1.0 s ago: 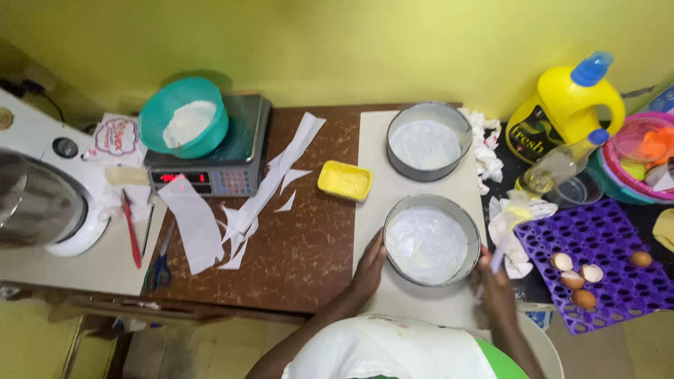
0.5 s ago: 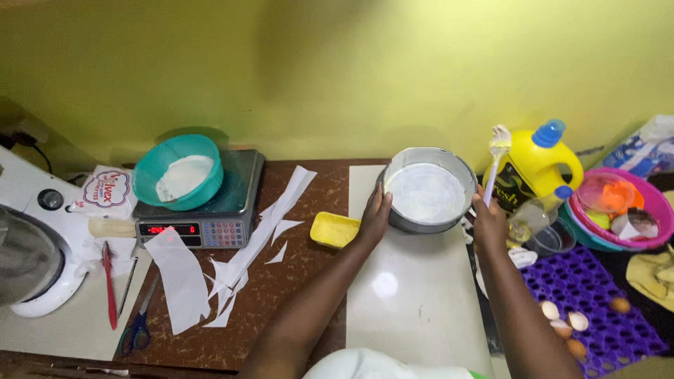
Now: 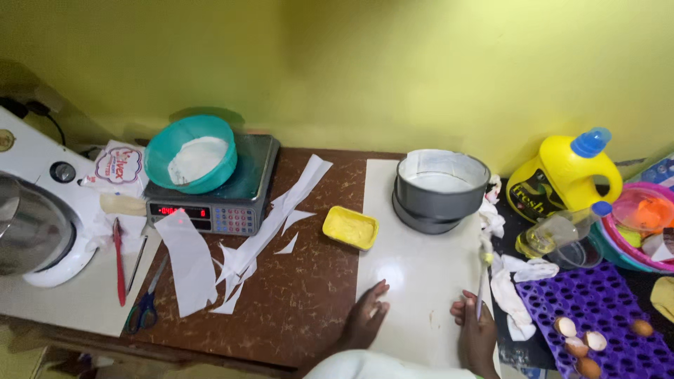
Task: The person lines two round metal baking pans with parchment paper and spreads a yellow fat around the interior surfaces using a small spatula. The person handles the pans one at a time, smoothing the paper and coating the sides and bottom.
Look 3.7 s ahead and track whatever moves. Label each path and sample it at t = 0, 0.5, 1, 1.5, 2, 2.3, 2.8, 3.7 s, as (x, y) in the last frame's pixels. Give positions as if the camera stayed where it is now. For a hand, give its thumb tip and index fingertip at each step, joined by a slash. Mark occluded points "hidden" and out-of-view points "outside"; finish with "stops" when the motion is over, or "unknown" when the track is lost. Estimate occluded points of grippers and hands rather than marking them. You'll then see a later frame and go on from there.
larger round metal baking pan lined with parchment: (440, 186) (440, 186) (438, 189) (479, 194) (503, 239) (520, 290) (498, 210) (446, 168)
smaller round metal baking pan lined with parchment: (427, 214) (427, 214) (427, 214) (427, 214) (469, 190) (474, 190) (457, 188) (432, 198)
small white spatula: (483, 276) (419, 240) (513, 163) (551, 217) (588, 265) (625, 316) (585, 230) (449, 240)
left hand: (386, 301)/(384, 278) (355, 263)/(341, 240) (400, 186)/(392, 178) (459, 247)/(453, 226) (435, 206)/(427, 199) (429, 206)/(434, 196) (433, 203)/(421, 194) (349, 260)/(325, 213)
right hand: (473, 294)/(466, 288) (434, 264)/(430, 258) (486, 178)/(488, 178) (525, 216)/(536, 208) (543, 268)/(557, 252) (574, 322)/(580, 308) (545, 240)/(555, 228) (430, 242)/(418, 240)

